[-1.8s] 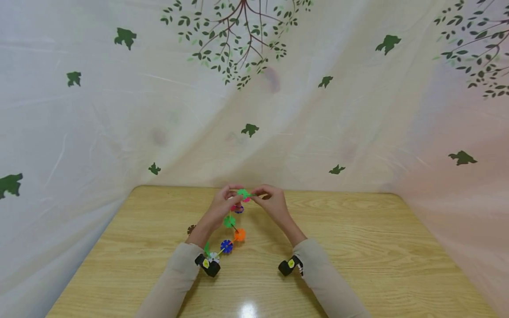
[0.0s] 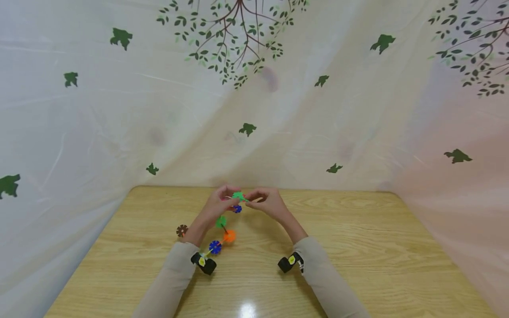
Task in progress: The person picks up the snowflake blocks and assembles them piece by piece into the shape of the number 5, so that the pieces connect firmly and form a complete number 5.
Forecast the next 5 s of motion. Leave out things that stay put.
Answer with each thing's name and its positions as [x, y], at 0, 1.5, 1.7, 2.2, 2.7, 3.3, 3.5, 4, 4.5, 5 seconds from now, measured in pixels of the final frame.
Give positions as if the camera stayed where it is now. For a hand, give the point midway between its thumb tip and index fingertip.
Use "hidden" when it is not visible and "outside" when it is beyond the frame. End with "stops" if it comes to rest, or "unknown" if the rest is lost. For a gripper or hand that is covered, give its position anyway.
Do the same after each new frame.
blue snowflake block: [237, 208] [238, 210] [241, 211] [247, 212] [252, 201] stops
right hand: [246, 201] [239, 210] [243, 212] [248, 210] [253, 200] stops

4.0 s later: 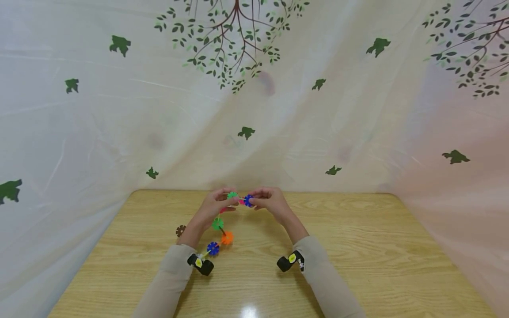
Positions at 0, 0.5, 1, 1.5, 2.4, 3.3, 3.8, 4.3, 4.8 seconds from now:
blue snowflake block: [249, 201] [249, 202] [249, 203] [248, 203] [238, 197] [237, 198] [238, 199] [237, 197] [238, 194]
pink snowflake block: [242, 202] [242, 202] [242, 202] [242, 202] [242, 202] [242, 202] [244, 204] [249, 212] [254, 207]
right hand: [250, 198] [250, 199] [250, 199] [249, 200] [250, 200] [244, 202] [244, 205] [249, 212] [254, 206]

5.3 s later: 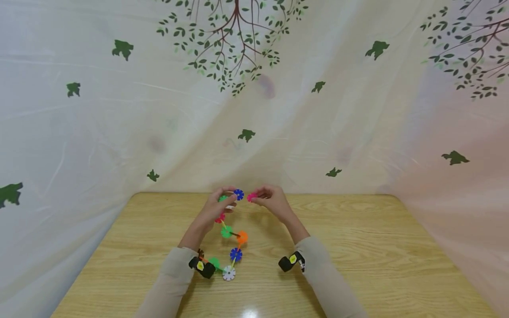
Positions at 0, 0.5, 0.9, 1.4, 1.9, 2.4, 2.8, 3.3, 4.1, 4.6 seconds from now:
multicolored snowflake block chain: [227, 232] [231, 236] [231, 237] [232, 242] [232, 243] [233, 243] [236, 243] [237, 243] [235, 245] [225, 243]
blue snowflake block: [239, 194] [242, 197] [243, 198] [241, 202] [238, 202] [239, 202] [240, 203] [240, 202] [240, 205] [230, 202]
pink snowflake block: [252, 198] [253, 199] [253, 201] [250, 203] [247, 204] [247, 204] [249, 204] [248, 205] [247, 207] [239, 205]
left hand: [237, 193] [241, 196] [241, 197] [241, 201] [240, 202] [241, 202] [242, 202] [242, 202] [243, 205] [233, 202]
right hand: [252, 197] [253, 200] [252, 201] [249, 203] [248, 204] [248, 204] [250, 205] [249, 205] stops

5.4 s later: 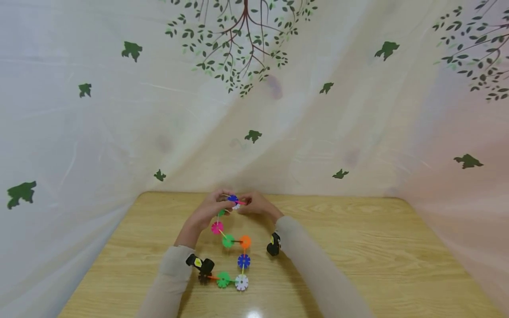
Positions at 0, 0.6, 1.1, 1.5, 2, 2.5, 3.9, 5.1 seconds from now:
multicolored snowflake block chain: [228, 241] [229, 242] [231, 243] [233, 243] [234, 244] stops
blue snowflake block: [233, 200] [233, 200] [235, 201] [236, 200] [238, 200] [239, 200] [240, 201] [243, 202]
pink snowflake block: [241, 202] [241, 204] [243, 204] [246, 204] [248, 202] [248, 202] stops
white snowflake block: [237, 207] [241, 212] [254, 218] [261, 223] [264, 222] [265, 215] [257, 204] [260, 205]
left hand: [236, 200] [238, 201] [242, 202] [244, 201] [245, 200] [245, 200] [247, 201] [250, 202]
right hand: [238, 207] [241, 213] [255, 219] [261, 222] [264, 221] [266, 214] [258, 201] [261, 202]

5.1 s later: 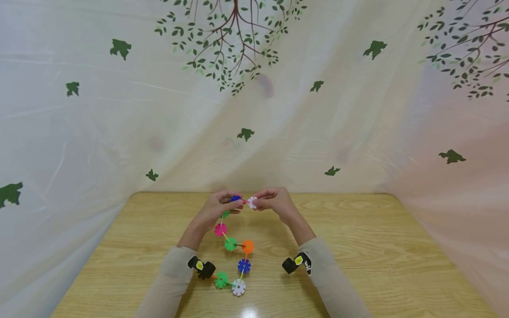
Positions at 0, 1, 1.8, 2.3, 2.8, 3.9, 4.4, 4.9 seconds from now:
multicolored snowflake block chain: [231, 245] [231, 245] [231, 246] [231, 248] [235, 242] [247, 230] stops
green snowflake block: hidden hidden hidden hidden [238, 206] [251, 198] [255, 199] [266, 202]
blue snowflake block: [236, 201] [237, 201] [238, 202] [239, 205] [243, 200] [257, 194] [261, 196] [272, 201]
pink snowflake block: [244, 202] [245, 202] [246, 204] [246, 206] [251, 201] [264, 195] [268, 197] [279, 205]
white snowflake block: [253, 203] [253, 203] [253, 206] [253, 207] [258, 202] [271, 196] [275, 198] [284, 207]
left hand: [243, 200] [244, 201] [245, 202] [242, 201] [229, 202] [222, 248] [220, 245] [219, 229]
right hand: [254, 199] [254, 200] [254, 203] [254, 204] [259, 200] [272, 194] [276, 196] [285, 207]

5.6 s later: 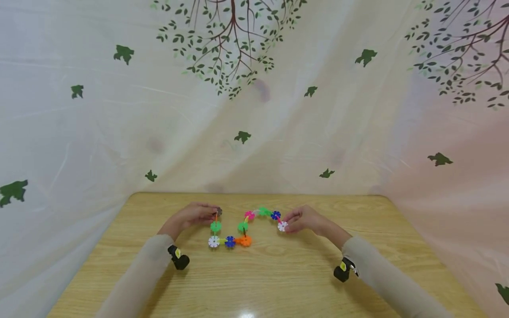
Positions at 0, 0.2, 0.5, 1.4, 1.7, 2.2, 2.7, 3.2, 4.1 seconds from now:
green snowflake block: [270, 213] [270, 217] [271, 221] [271, 224] stops
blue snowflake block: [275, 215] [276, 220] [276, 224] [275, 228] stops
pink snowflake block: [279, 221] [279, 225] [278, 231] [276, 234] [275, 235] stops
white snowflake block: [282, 226] [281, 230] [280, 236] [276, 241] [275, 242] stops
left hand: [219, 211] [220, 209] [221, 207] [221, 208] [221, 209] [221, 210] [222, 210] [221, 209] [207, 219]
right hand: [285, 226] [285, 230] [283, 237] [281, 242] [279, 244] [278, 246] [278, 247] [278, 247] [280, 220]

